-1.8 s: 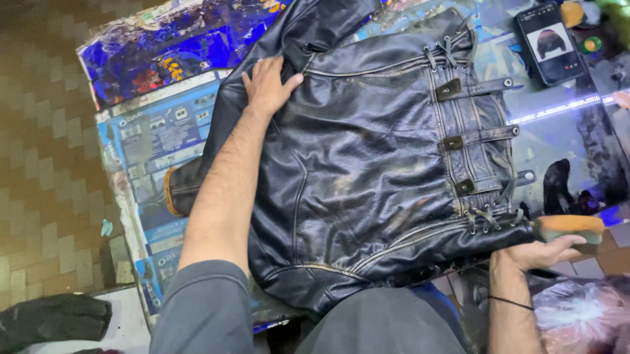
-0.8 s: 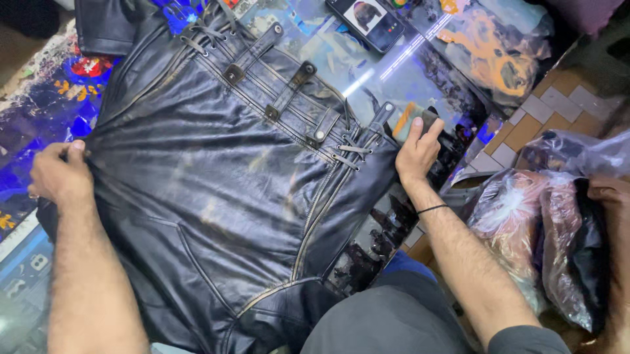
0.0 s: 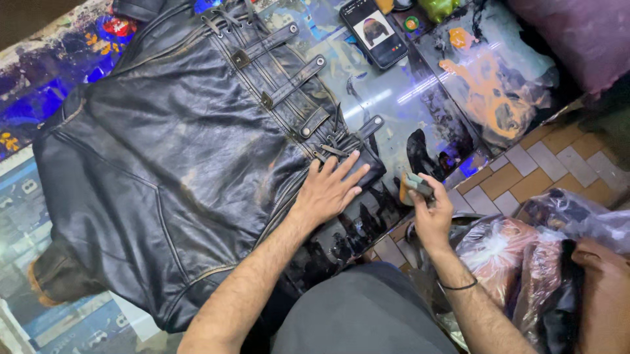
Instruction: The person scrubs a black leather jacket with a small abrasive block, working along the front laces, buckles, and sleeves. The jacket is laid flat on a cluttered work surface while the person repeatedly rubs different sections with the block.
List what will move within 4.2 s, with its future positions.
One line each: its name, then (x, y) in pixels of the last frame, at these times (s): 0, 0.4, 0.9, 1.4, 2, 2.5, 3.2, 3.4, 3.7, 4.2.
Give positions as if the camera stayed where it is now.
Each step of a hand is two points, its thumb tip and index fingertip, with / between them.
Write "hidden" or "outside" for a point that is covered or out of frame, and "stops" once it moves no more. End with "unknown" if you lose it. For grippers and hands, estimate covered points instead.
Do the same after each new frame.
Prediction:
orange and grey abrasive block: (415, 188) (382, 186) (379, 190) (373, 201) (332, 226) (341, 220) (280, 271) (310, 246) (312, 243) (278, 269)
left hand: (358, 190)/(364, 166) (355, 184)/(364, 164) (355, 185)/(365, 165) (354, 188)/(367, 170) (318, 214)/(329, 195) (308, 236)/(309, 218) (282, 284)/(282, 229) (281, 289)/(282, 230) (279, 294)/(281, 230) (263, 291)/(262, 232)
right hand: (412, 191)/(420, 177) (394, 188)/(379, 183) (393, 192)/(377, 184) (382, 206)/(368, 198) (344, 233)/(327, 225) (349, 227)/(332, 216) (301, 271)/(282, 264) (319, 260)/(301, 242) (322, 255)/(303, 238) (284, 275)/(281, 258)

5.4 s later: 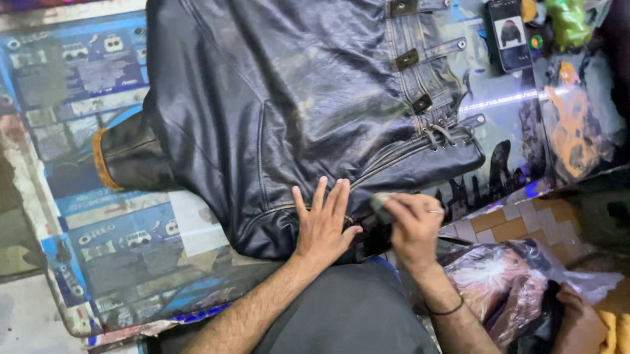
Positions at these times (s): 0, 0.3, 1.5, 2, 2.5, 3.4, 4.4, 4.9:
orange and grey abrasive block: (382, 205) (417, 181) (388, 195) (452, 149) (475, 161) (493, 189) (517, 144) (518, 132)
left hand: (361, 233)/(346, 182) (357, 235)/(347, 186) (357, 231)/(350, 182) (358, 233)/(349, 184) (364, 234)/(357, 185) (380, 237)/(369, 190) (484, 178)/(480, 150) (482, 188)/(482, 171)
right hand: (400, 217)/(386, 199) (419, 194)/(412, 180) (398, 208)/(387, 193) (451, 161)/(440, 151) (490, 164)/(478, 154) (507, 197)/(505, 183) (515, 152)/(515, 137) (515, 136)/(515, 124)

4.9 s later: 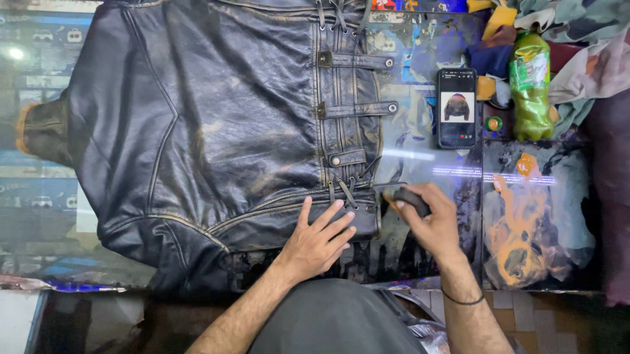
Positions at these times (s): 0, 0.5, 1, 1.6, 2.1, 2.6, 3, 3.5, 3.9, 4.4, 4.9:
black leather jacket: (222, 128) (222, 128) (222, 128) (222, 128) (220, 124) (218, 124) (219, 119) (233, 116) stops
orange and grey abrasive block: (406, 200) (370, 206) (384, 180) (367, 238) (349, 258) (353, 258) (368, 262) (399, 218) (358, 169) (362, 179) (545, 217)
left hand: (346, 247)/(352, 229) (306, 255)/(311, 242) (300, 248)/(305, 232) (315, 216)/(316, 205) (321, 193)/(331, 174) (324, 186)/(325, 175) (314, 201)/(322, 185) (328, 236)/(332, 220) (334, 245)/(343, 234) (337, 246)/(344, 237) (294, 234)/(293, 225)
right hand: (402, 203)/(405, 189) (393, 215)/(376, 203) (384, 186)/(389, 170) (370, 241)/(369, 228) (353, 264)/(349, 247) (356, 259)/(352, 244) (371, 268)/(367, 249) (396, 219)/(401, 206) (365, 176)/(356, 159) (381, 188)/(364, 171) (543, 217)/(550, 208)

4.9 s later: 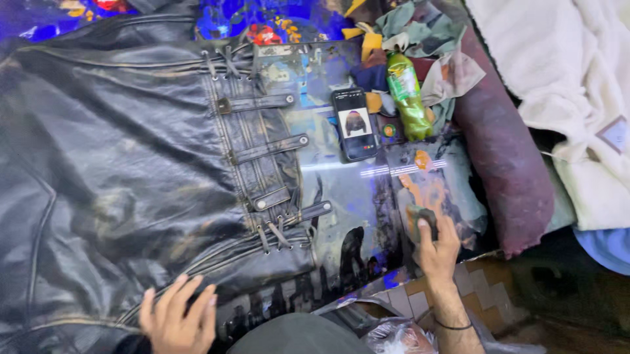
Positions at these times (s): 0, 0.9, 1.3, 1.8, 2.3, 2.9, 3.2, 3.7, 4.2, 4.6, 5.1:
black leather jacket: (123, 182) (123, 182) (123, 182) (123, 182) (123, 182) (123, 182) (123, 182) (123, 182) (102, 183) (100, 186) (80, 195)
orange and grey abrasive block: (422, 222) (440, 227) (431, 245) (430, 247) (442, 239) (394, 226) (367, 218) (313, 203) (288, 187) (278, 189) (269, 188)
left hand: (211, 298)/(208, 288) (172, 295)/(166, 283) (168, 294)/(164, 282) (173, 289)/(168, 280) (175, 285)/(168, 274) (176, 301)/(162, 280) (168, 300)/(162, 287) outside outside outside outside
right hand: (421, 222)/(423, 214) (459, 224)/(443, 215) (445, 249)/(441, 236) (448, 252)/(441, 237) (459, 242)/(450, 230) (403, 221)/(405, 216) (394, 209)/(394, 204) (324, 200)/(321, 188) (295, 183)/(291, 170) (283, 182)/(280, 173) (272, 185)/(281, 178)

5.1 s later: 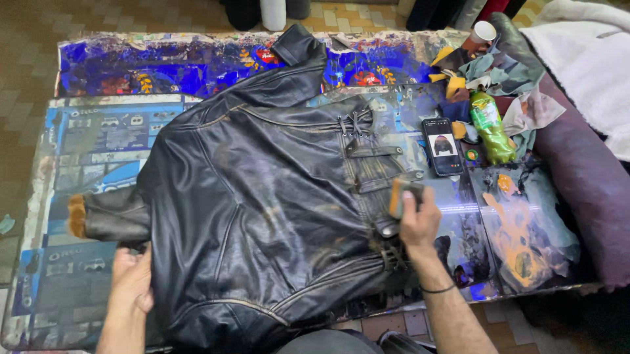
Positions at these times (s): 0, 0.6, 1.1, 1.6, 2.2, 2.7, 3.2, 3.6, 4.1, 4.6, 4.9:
black leather jacket: (271, 206) (296, 216) (279, 208) (284, 207) (301, 226) (277, 213) (279, 216) (286, 228) (273, 218) (273, 208) (264, 207)
orange and grey abrasive block: (405, 198) (432, 218) (352, 190) (244, 148) (286, 196) (298, 189) (295, 199) (298, 210) (202, 166) (209, 175) (216, 173)
left hand: (154, 243)/(151, 237) (135, 256)/(106, 242) (233, 239)/(214, 212) (228, 231)/(216, 205) (218, 157)/(200, 136) (172, 150)/(166, 127) (229, 285)/(207, 250) (255, 320)/(228, 284) (170, 232)/(158, 206) (167, 183)/(173, 174) (165, 183)/(178, 169)
right hand: (410, 195)/(413, 190) (437, 222)/(439, 216) (355, 194)/(369, 178) (247, 141)/(242, 133) (293, 189)/(287, 176) (302, 179)/(296, 172) (297, 188)/(290, 182) (301, 203)/(293, 196) (199, 157)/(192, 153) (213, 166)/(209, 159) (219, 167)/(214, 164)

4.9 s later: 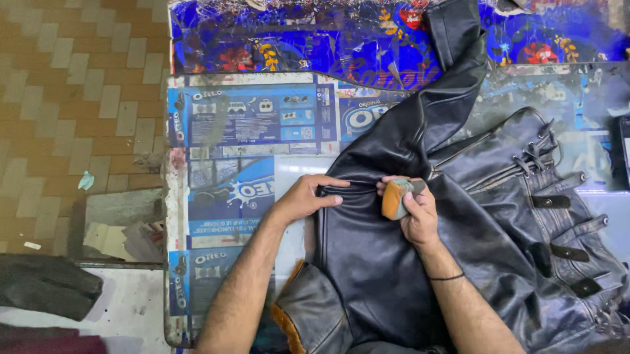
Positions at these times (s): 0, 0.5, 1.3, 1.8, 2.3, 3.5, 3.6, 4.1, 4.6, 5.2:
black leather jacket: (438, 236) (440, 217) (441, 219) (438, 222) (442, 229) (444, 242) (439, 245) stops
orange and grey abrasive block: (401, 198) (361, 207) (393, 194) (366, 199) (415, 214) (389, 210) (392, 210) (333, 205) (323, 242) (322, 269)
left hand: (341, 202)/(351, 182) (346, 221)/(358, 185) (348, 220)/(362, 182) (348, 219)/(363, 180) (347, 218)/(360, 182) (334, 276)/(303, 224) (331, 275)/(297, 225) (330, 277)/(294, 230) (332, 282)/(296, 235) (329, 287)/(296, 235)
right hand: (407, 193)/(396, 183) (379, 222)/(358, 195) (396, 202)/(385, 182) (382, 213)/(368, 189) (431, 228)/(416, 200) (393, 209)/(387, 195) (394, 209)/(391, 196) (342, 226)/(319, 223) (339, 249)/(315, 241) (340, 277)/(320, 270)

